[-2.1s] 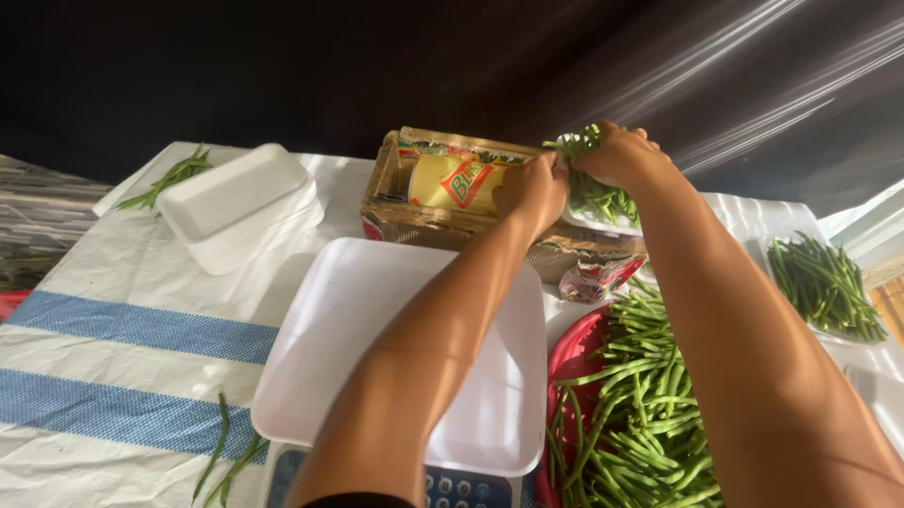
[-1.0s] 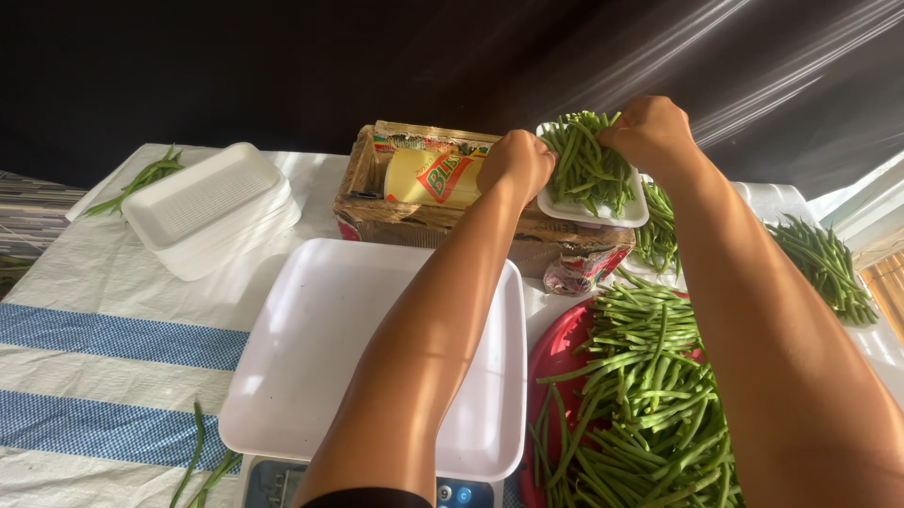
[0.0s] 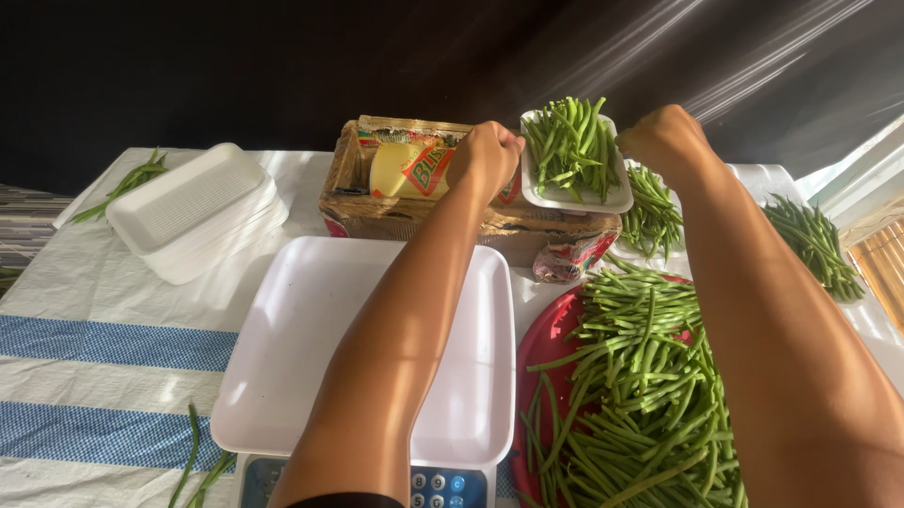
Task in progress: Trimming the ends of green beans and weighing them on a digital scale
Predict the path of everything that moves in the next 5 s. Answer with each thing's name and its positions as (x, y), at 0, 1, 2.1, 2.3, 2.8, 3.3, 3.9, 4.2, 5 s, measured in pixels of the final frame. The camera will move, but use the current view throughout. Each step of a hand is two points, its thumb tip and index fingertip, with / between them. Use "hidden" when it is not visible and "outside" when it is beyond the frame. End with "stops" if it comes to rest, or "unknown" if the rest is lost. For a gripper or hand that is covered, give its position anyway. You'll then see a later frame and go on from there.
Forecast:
foam tray filled with green beans: (573, 158) (463, 241) hidden hidden hidden hidden hidden hidden hidden
empty white foam tray: (185, 198) (188, 190) (375, 327) stops
loose handful of green beans: hidden hidden (643, 305) (643, 305) (643, 305) (643, 305) (645, 318) (681, 360) (779, 506)
left hand: (520, 146)/(520, 149) (186, 250)/(197, 238) outside outside outside outside outside outside outside
right hand: (630, 144)/(626, 146) (335, 350)/(320, 330) (728, 474)/(729, 413) outside/(900, 474) outside (674, 343)/(631, 263) (678, 350)/(644, 302) (738, 406)/(683, 338) outside

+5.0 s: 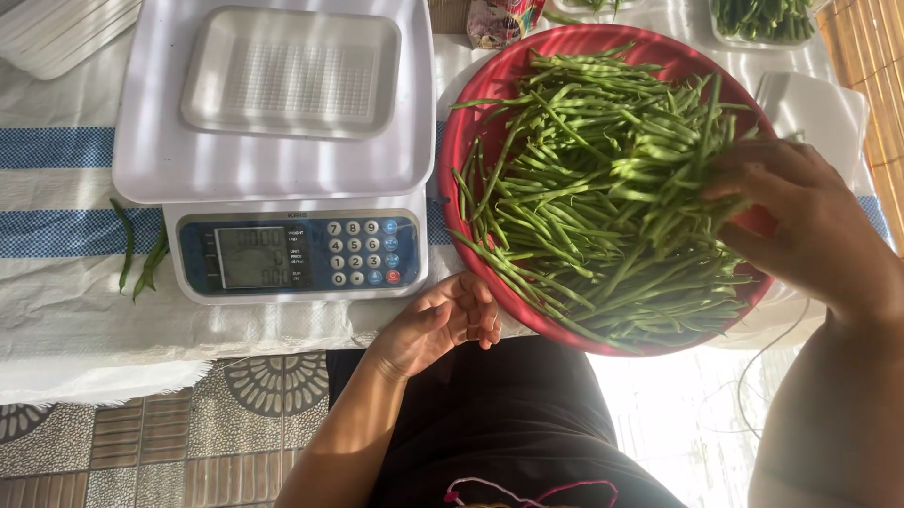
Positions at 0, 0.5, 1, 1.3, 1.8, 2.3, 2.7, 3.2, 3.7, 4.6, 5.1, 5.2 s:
loose handful of green beans: (681, 172) (698, 163) (698, 163) hidden hidden hidden hidden hidden hidden hidden hidden hidden
aligned bunch of green beans: hidden hidden hidden (825, 215) (550, 361) (502, 320) (506, 346) (531, 325) (490, 309) (508, 324) (497, 333) (496, 334)
left hand: (447, 314)/(483, 303) (448, 317)/(483, 306) (461, 328)/(492, 315) (479, 340)/(504, 320) (536, 370)/(550, 329) (504, 325)/(530, 323) (503, 317)/(529, 318) (525, 290)/(561, 270) (469, 292)/(489, 278) (501, 303)/(522, 294) (488, 307)/(506, 294) (486, 307)/(503, 296)
right hand: (719, 220)/(708, 197) (800, 237)/(791, 208) (728, 181)/(719, 177) (823, 202)/(834, 208) (615, 380)/(581, 369) (678, 284)/(674, 286) (704, 252)/(695, 256) (638, 305)/(640, 318) (554, 339)/(562, 346) (632, 311)/(624, 324) (589, 302)/(579, 312) (635, 269)/(617, 273)

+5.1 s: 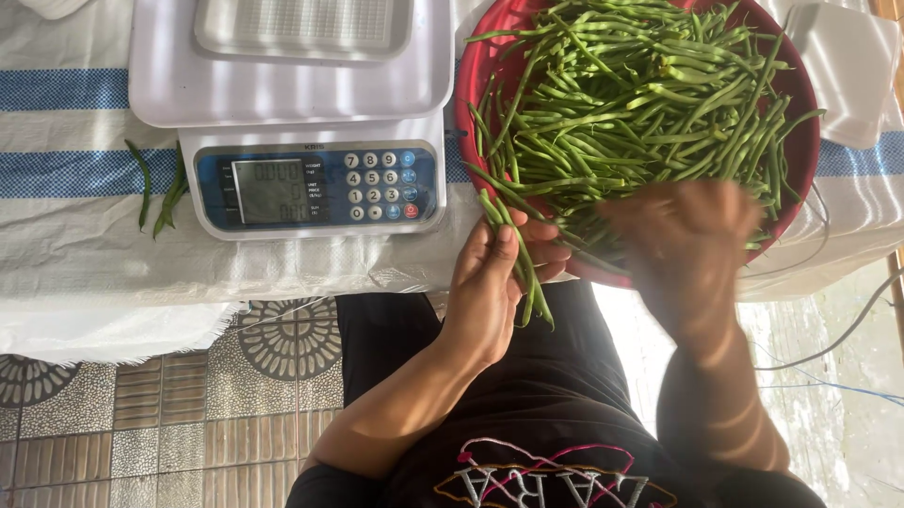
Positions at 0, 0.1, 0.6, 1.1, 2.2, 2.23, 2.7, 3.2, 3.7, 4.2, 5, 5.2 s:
aligned bunch of green beans: (517, 257) (516, 258) (525, 260) (533, 237) (517, 248) (521, 251) (536, 274) (526, 270) (521, 259) (489, 256) (505, 261) (506, 261)
left hand: (508, 230)/(526, 219) (506, 230)/(523, 221) (515, 233)/(533, 222) (519, 221)/(533, 202) (520, 233)/(529, 210) (527, 238)/(537, 212) (551, 267)/(557, 226) (531, 251)/(541, 230) (525, 241)/(528, 215) (487, 241)/(489, 210) (508, 245)/(510, 217) (509, 245)/(514, 216)
right hand: (612, 218)/(602, 229) (657, 190)/(639, 194) (683, 172)/(671, 179) (566, 238)/(575, 242) (660, 247)/(676, 225) (629, 257)/(632, 249) (616, 222)/(617, 201) (656, 200)/(642, 199) (645, 195)/(644, 204) (609, 232)/(607, 229) (665, 211)/(663, 203) (680, 183)/(684, 180)

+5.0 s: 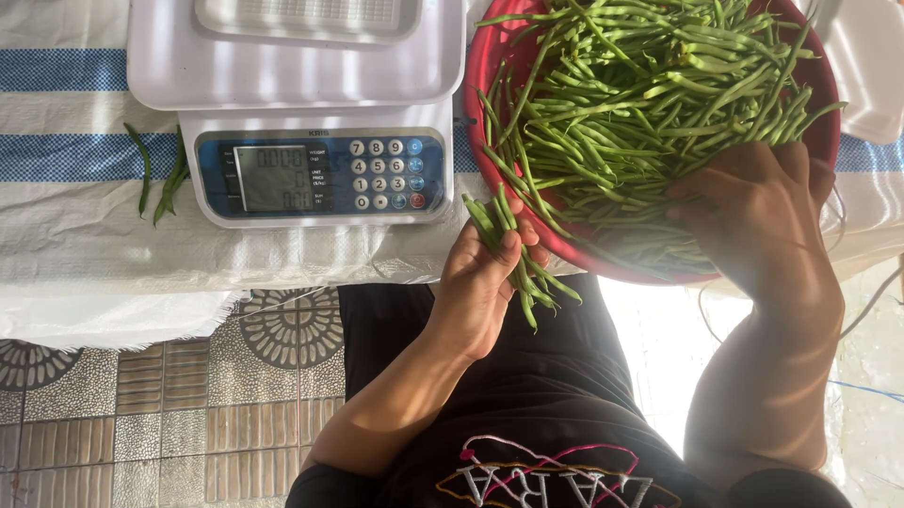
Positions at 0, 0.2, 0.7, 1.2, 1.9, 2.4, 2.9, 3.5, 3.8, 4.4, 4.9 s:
aligned bunch of green beans: (513, 254) (513, 253) (538, 205) (523, 196) (520, 232) (539, 236) (524, 226) (511, 223) (509, 221) (510, 224) (505, 236)
left hand: (516, 237)/(518, 209) (517, 238)/(522, 208) (544, 194)/(546, 160) (527, 182)/(522, 148) (526, 220)/(529, 200) (536, 220)/(543, 197) (520, 204)/(526, 188) (501, 205)/(503, 174) (506, 207)/(503, 174) (505, 206)/(501, 178) (518, 211)/(498, 185)
right hand: (678, 205)/(676, 197) (694, 177)/(698, 174) (649, 148)/(658, 153) (625, 166)/(630, 173) (694, 181)/(686, 166) (815, 164)/(808, 157) (662, 200)/(663, 214) (564, 241)/(564, 231) (578, 234)/(574, 222) (566, 244)/(581, 212) (580, 242)/(600, 196)

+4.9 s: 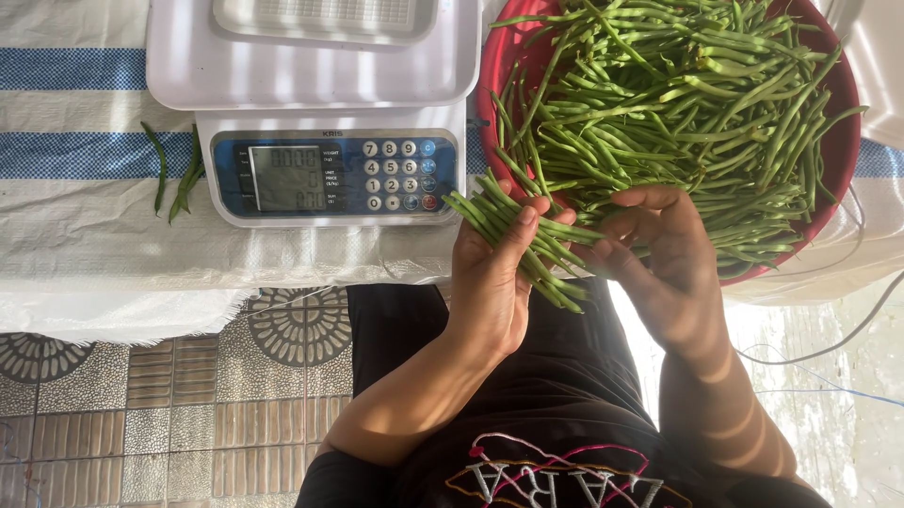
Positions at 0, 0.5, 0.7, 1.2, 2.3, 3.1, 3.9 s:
aligned bunch of green beans: (518, 237) (521, 240) (521, 240) (520, 241) (512, 239) (475, 228) (448, 239)
left hand: (533, 212)/(512, 186) (537, 212)/(515, 186) (536, 214)/(517, 188) (534, 217)/(512, 189) (533, 223)/(506, 194) (485, 203)/(459, 181) (449, 216)/(420, 193)
right hand: (595, 244)/(616, 197) (603, 235)/(620, 191) (610, 230)/(625, 191) (611, 231)/(626, 195) (567, 228)/(565, 233) (630, 199)/(626, 196) (582, 17)/(534, 26)

